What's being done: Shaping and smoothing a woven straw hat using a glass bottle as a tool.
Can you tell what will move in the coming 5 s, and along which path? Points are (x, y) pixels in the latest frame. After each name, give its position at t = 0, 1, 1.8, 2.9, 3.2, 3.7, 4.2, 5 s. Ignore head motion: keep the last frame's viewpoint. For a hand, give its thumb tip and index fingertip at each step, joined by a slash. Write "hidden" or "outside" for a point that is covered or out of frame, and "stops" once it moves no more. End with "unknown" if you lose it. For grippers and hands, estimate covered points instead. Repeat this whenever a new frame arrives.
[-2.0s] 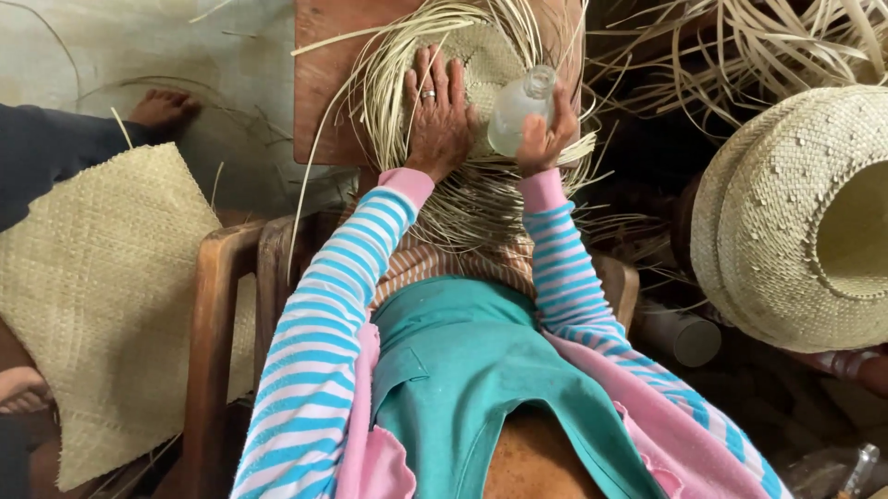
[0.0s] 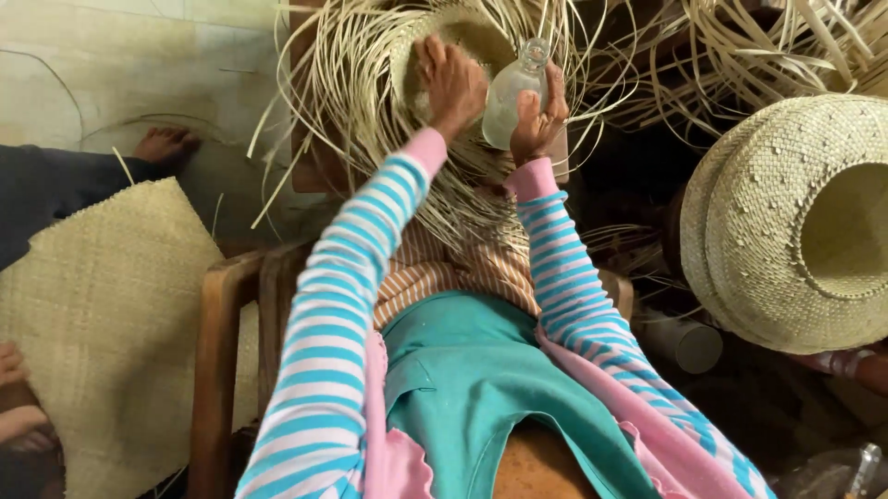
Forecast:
clear glass bottle: (515, 94) (516, 110) (524, 58) (484, 67) (498, 98) (514, 129) (495, 95) (495, 124)
unfinished straw hat with loose strands: (451, 72) (454, 93) (461, 87) (458, 95) (463, 99) (468, 98) (463, 97) (461, 105)
left hand: (475, 68)/(471, 69) (470, 106)/(453, 63) (485, 106)/(469, 63) (471, 96)/(449, 56) (465, 102)/(450, 60) (469, 105)/(451, 59) (458, 105)/(450, 59) (470, 102)/(450, 60)
right hand: (535, 92)/(539, 58) (530, 106)/(535, 68) (540, 41)/(553, 10) (497, 67)/(498, 30) (518, 117)/(531, 81) (522, 140)/(515, 100) (511, 98)/(512, 58) (505, 137)/(504, 101)

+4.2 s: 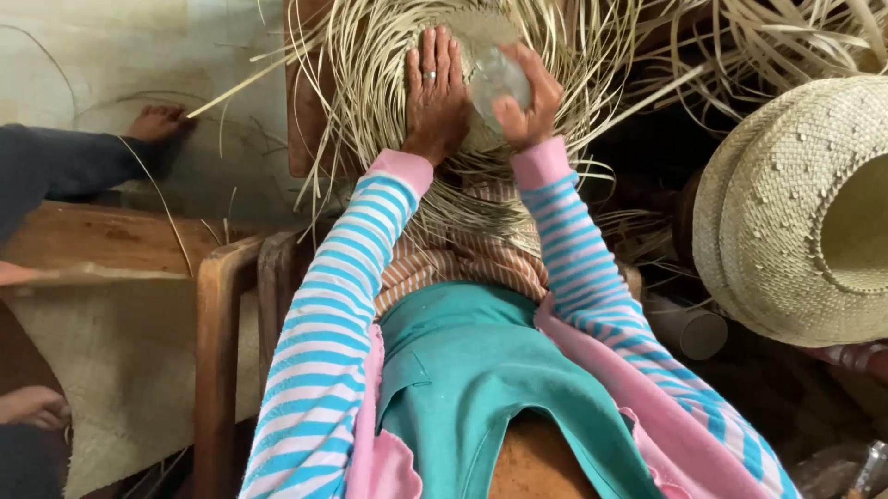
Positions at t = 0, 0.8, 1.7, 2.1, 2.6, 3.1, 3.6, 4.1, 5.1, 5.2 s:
clear glass bottle: (498, 80) (498, 112) (536, 24) (530, 69) (501, 39) (534, 93) (531, 108) (504, 73) (500, 54) (498, 63)
unfinished straw hat with loose strands: (465, 80) (462, 88) (460, 68) (457, 44) (457, 69) (465, 71) (470, 72) (471, 75) (467, 84) (464, 82)
left hand: (459, 89)/(450, 39) (472, 85)/(450, 39) (471, 77)/(448, 28) (451, 51)/(445, 7) (472, 77)/(453, 47) (474, 90)/(465, 44) (481, 93)/(468, 47) (478, 89)/(464, 51) stops
right hand: (515, 84)/(516, 39) (508, 127)/(508, 86) outside (549, 79)/(554, 39) (520, 36)/outside (509, 85)/(556, 100) (556, 114)/(566, 73) (520, 70)/(517, 25) (525, 52)/(538, 12) (519, 63)/(532, 18)

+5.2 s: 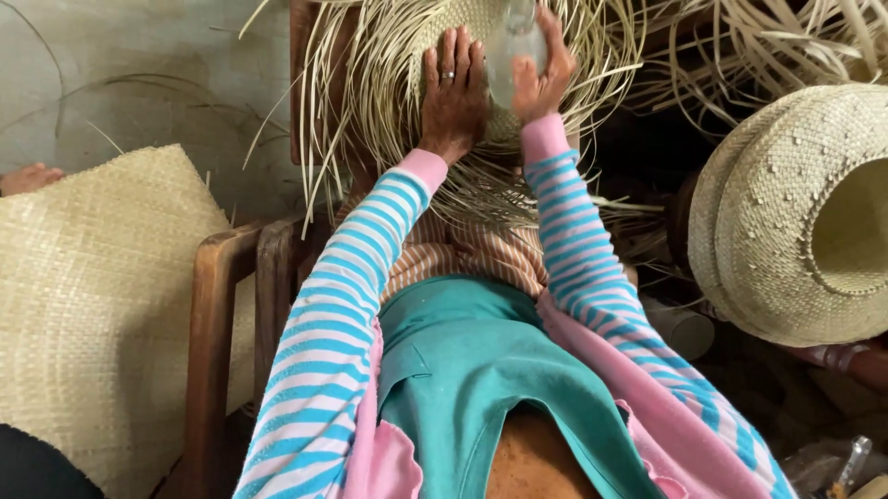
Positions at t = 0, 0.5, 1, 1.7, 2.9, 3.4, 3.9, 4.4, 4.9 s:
clear glass bottle: (512, 53) (511, 17) (514, 51) (505, 22) (533, 77) (528, 38) (549, 76) (548, 95) (544, 92)
left hand: (486, 79)/(477, 42) (494, 83)/(479, 37) (489, 76)/(465, 36) (497, 81)/(472, 38) (477, 81)/(446, 40) (477, 87)/(468, 43) (481, 87)/(473, 40) (481, 89)/(476, 41) (497, 93)/(478, 47)
right hand: (534, 53)/(549, 9) (530, 17)/outside (535, 58)/(542, 14) (520, 23)/outside (555, 77)/(563, 38) (557, 7)/outside (569, 80)/(581, 37) (565, 94)/(568, 55) (565, 94)/(565, 50)

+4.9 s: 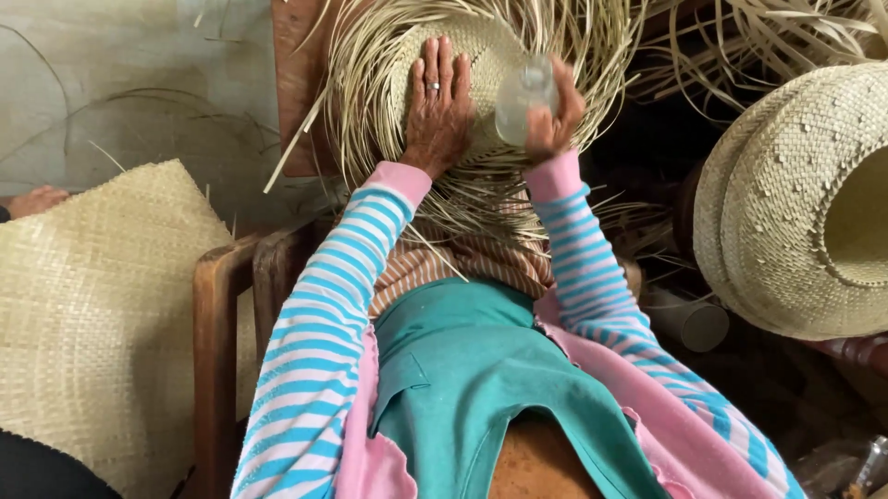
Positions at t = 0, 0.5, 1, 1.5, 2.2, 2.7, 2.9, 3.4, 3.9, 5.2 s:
clear glass bottle: (524, 100) (499, 32) (482, 44) (505, 78) (486, 54) (512, 80) (506, 42) (510, 52) (535, 81) (503, 76)
right hand: (546, 101)/(543, 55) (511, 34)/outside (502, 51)/(498, 2) (523, 92)/(526, 43) (507, 57)/(503, 19) (532, 87)/(533, 39) (529, 35)/outside (538, 34)/outside (561, 83)/(573, 44) (520, 75)/(529, 30)

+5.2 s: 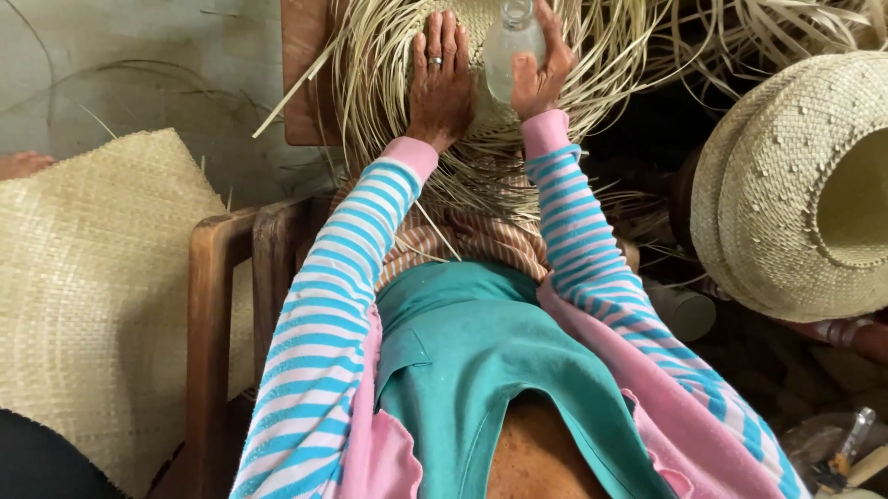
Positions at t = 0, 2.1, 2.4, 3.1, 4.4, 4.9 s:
clear glass bottle: (511, 49) (529, 76) (483, 10) (505, 40) (481, 18) (482, 35)
unfinished straw hat with loose strands: (472, 67) (474, 56) (474, 60) (452, 47) (461, 56) (459, 60)
left hand: (480, 64)/(461, 22) (477, 69)/(461, 20) (465, 65)/(456, 19) (454, 75)/(424, 30) (456, 64)/(444, 24) (448, 63)/(441, 27)
right hand: (528, 47)/(539, 2) (553, 86)/(561, 44) outside (532, 44)/(518, 4) (490, 4)/outside (498, 24)/outside

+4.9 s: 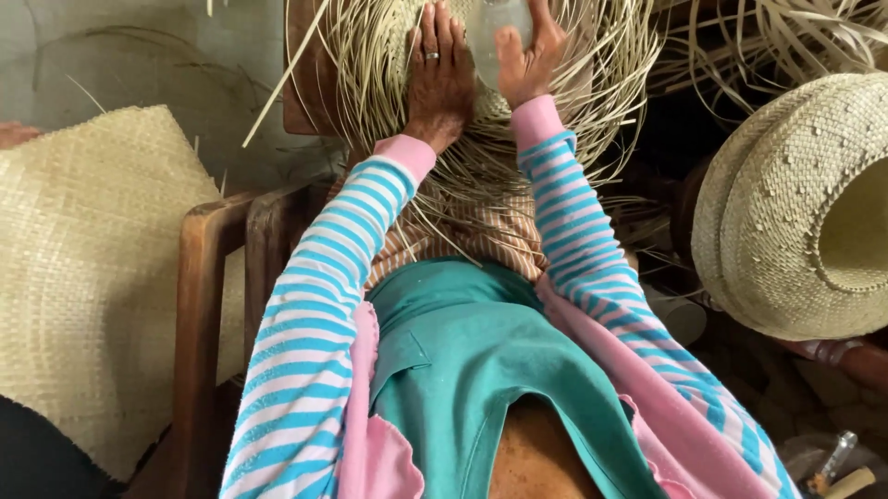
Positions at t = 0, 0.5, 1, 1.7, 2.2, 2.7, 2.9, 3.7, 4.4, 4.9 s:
clear glass bottle: (495, 36) (500, 44) (497, 47) (503, 42) (531, 20) (531, 80) (508, 46) (483, 10) (495, 20) (493, 4)
unfinished straw hat with loose strands: (469, 58) (470, 62) (460, 58) (462, 57) (466, 51) stops
left hand: (457, 60)/(452, 22) (464, 61)/(453, 22) (469, 62)/(447, 21) (467, 65)/(449, 22) (473, 63)/(450, 15) (442, 45)/outside (445, 41)/outside (446, 51)/(450, 8) stops
right hand: (513, 25)/outside (509, 40)/outside (522, 25)/outside (520, 28)/outside outside (559, 89)/(559, 41) (536, 53)/(546, 4) outside (504, 13)/outside outside

